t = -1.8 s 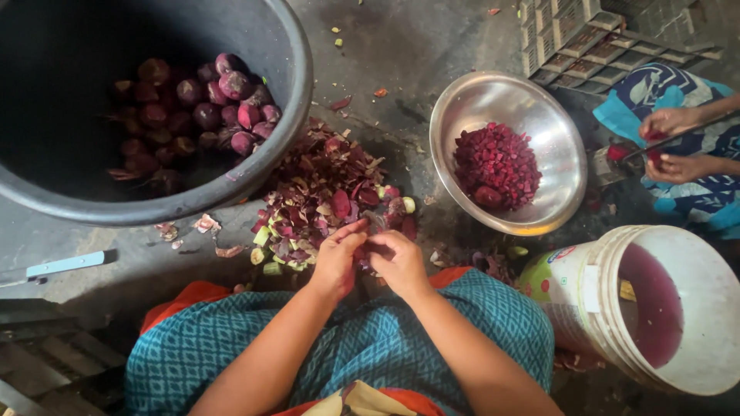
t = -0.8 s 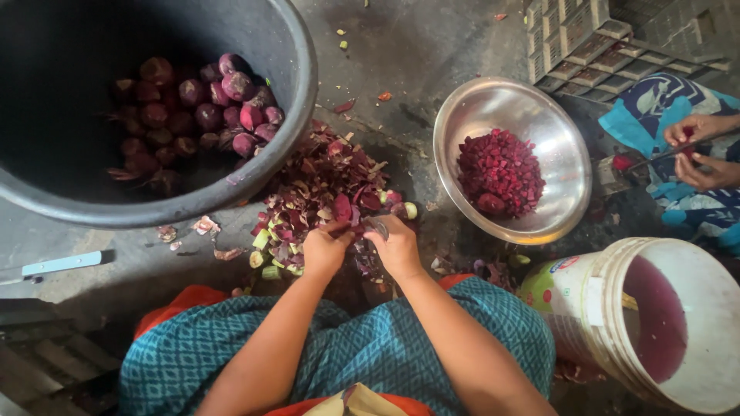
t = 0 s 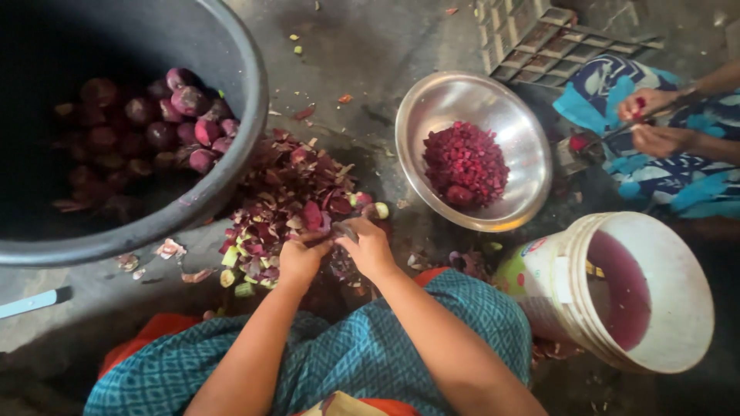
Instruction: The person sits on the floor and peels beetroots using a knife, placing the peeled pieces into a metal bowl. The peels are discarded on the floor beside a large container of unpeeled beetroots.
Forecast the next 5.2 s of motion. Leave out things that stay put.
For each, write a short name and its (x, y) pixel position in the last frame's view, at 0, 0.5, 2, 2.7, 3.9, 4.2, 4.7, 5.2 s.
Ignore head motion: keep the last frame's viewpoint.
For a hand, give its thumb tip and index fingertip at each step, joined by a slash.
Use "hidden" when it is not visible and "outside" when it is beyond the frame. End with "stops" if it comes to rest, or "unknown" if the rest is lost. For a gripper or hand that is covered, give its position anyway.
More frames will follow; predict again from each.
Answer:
small peeled beetroot piece: (332, 237) (341, 243) (334, 235) (342, 249) (323, 257) (332, 249) (319, 244) (323, 244)
left hand: (330, 243)/(325, 236) (330, 252)/(329, 243) (328, 238)/(324, 234) (336, 245)/(336, 251) (324, 259)/(322, 251) (323, 255)/(319, 247) (312, 249)/(306, 242) (318, 249)/(314, 242)
right hand: (341, 239)/(343, 224) (338, 250)/(342, 233) (345, 237)/(340, 230) (348, 250)/(346, 246) (340, 265)/(338, 255) (339, 253)/(344, 240) (330, 248)/(338, 238) (337, 245)/(335, 239)

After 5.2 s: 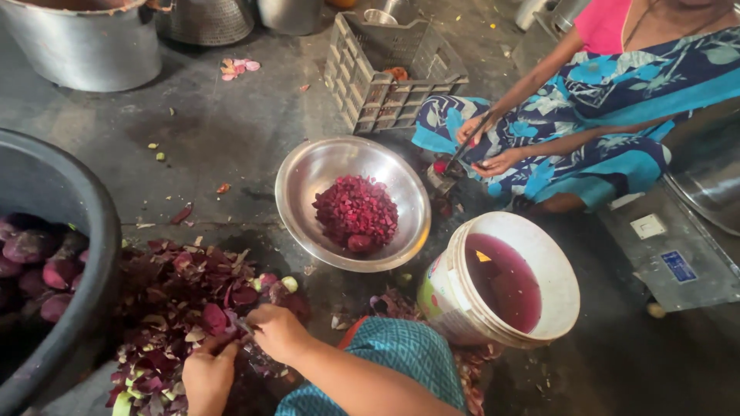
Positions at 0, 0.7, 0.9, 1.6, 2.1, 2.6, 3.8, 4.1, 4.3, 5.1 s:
small peeled beetroot piece: (237, 334) (240, 337) (236, 335) (228, 348) (235, 334) (242, 330) (237, 333) (241, 337) (234, 346) (237, 332)
left hand: (235, 341)/(229, 335) (239, 341)/(233, 335) (238, 340)/(232, 336) (220, 356)/(225, 325) (240, 344)/(231, 322) (238, 344)/(230, 330) (235, 334)/(235, 331) (244, 350)/(237, 341) (242, 359)/(224, 340) (232, 345)/(226, 331)
right hand: (251, 330)/(247, 325) (253, 335)/(247, 329) (255, 331)/(250, 328) (328, 244)/(328, 232) (245, 342)/(236, 328) (252, 336)/(242, 313) (245, 327)/(242, 329) (252, 335)/(243, 330) (246, 344)/(239, 335) (245, 337)/(241, 321)

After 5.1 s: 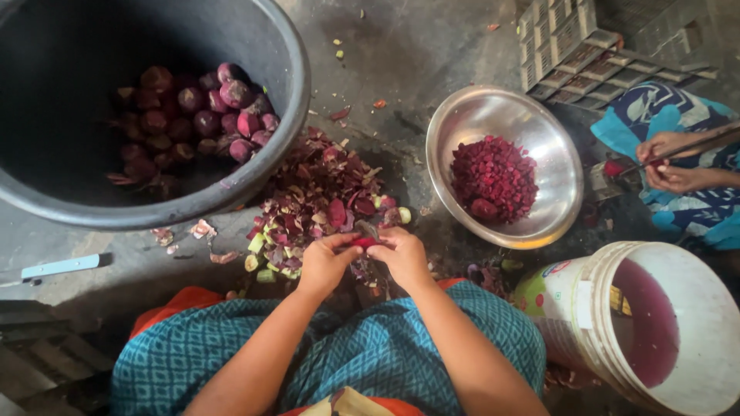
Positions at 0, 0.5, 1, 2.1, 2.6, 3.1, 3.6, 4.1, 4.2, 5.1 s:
left hand: (360, 252)/(357, 238) (351, 238)/(349, 233) (348, 238)/(346, 232) (363, 245)/(360, 238) (356, 246)/(353, 241) (357, 250)/(355, 243) (350, 245)/(348, 241) (360, 248)/(353, 242) stops

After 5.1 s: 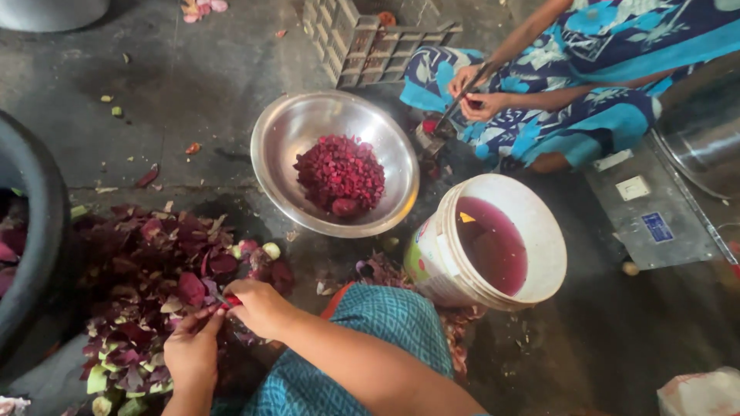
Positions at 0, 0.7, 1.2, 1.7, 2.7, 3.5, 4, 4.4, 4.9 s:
small peeled beetroot piece: (230, 302) (241, 302) (359, 171) hidden hidden hidden hidden hidden hidden
large peeled beetroot chunk: (345, 207) (345, 207) (345, 207) (335, 206) (344, 208) (320, 208) (232, 313) (222, 313) (225, 297)
left hand: (219, 311)/(215, 307) (223, 331)/(228, 315) (257, 379)/(236, 363) (322, 337)/(346, 328) (167, 365)/(172, 335) (216, 340)/(203, 322) (237, 344)/(207, 307) (228, 335)/(202, 307) (220, 309)/(212, 299)
right hand: (229, 310)/(225, 297) (231, 325)/(231, 310) (349, 173)/(349, 164) (335, 216)/(343, 192) (345, 208)/(352, 194) (322, 228)/(321, 196) (251, 327)/(235, 292) (248, 316)/(225, 291) (232, 290)/(223, 283)

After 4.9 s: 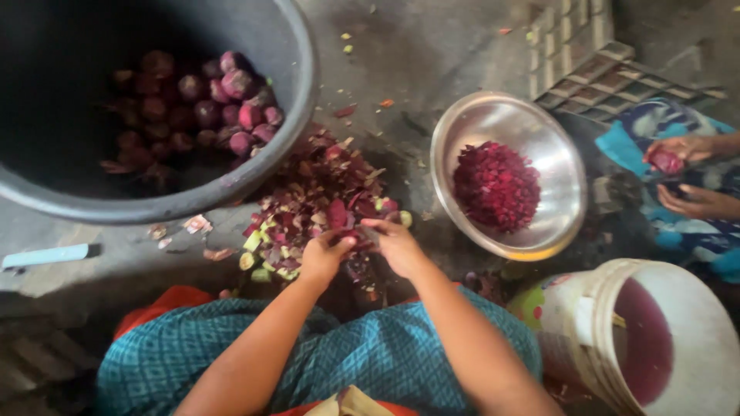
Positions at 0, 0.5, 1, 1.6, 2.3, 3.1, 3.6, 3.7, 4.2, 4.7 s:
large peeled beetroot chunk: (360, 237) (435, 207) (435, 216) (411, 213) (385, 255) (358, 254) (362, 249) (359, 246) (352, 239) (374, 247)
cut beetroot half: hidden (331, 204) (324, 259) (346, 278) (369, 297) stops
left hand: (352, 244)/(348, 233) (334, 218)/(328, 198) (325, 251)/(327, 249) (354, 289)/(344, 283) (349, 282)/(343, 289) (361, 269)/(355, 244) (360, 264)/(353, 235) (358, 262)/(352, 233) (346, 236)/(345, 231) (326, 241)/(327, 239)
right hand: (367, 235)/(361, 226) (444, 206)/(442, 194) (451, 214)/(436, 202) (421, 208)/(415, 208) (386, 250)/(381, 245) (373, 264)/(368, 251) (375, 258)/(371, 246) (374, 253)/(368, 244) (361, 238)/(358, 236) (379, 237)/(372, 233)

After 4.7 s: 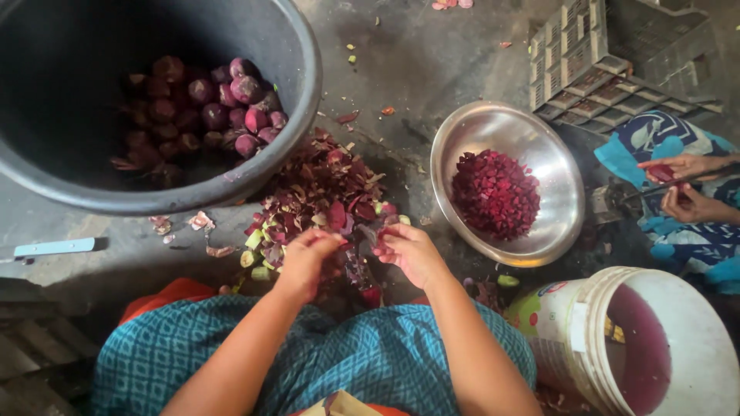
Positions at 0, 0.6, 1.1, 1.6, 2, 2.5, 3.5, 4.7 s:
large peeled beetroot chunk: (383, 245) (362, 240) (356, 240) (370, 242) (365, 242) (366, 242) (359, 236) (360, 240)
left hand: (336, 238)/(337, 236) (361, 248)/(361, 240) (353, 243)/(351, 237) (363, 246)/(360, 239) (360, 241)/(357, 236) (363, 246)/(361, 241) (357, 241)/(354, 236) (364, 255)/(362, 224)
right hand: (388, 236)/(380, 232) (372, 246)/(372, 236) (366, 246)/(366, 232) (374, 250)/(376, 234) (372, 246)/(373, 237) (375, 248)/(374, 237) (371, 239)/(372, 229) (379, 253)/(374, 234)

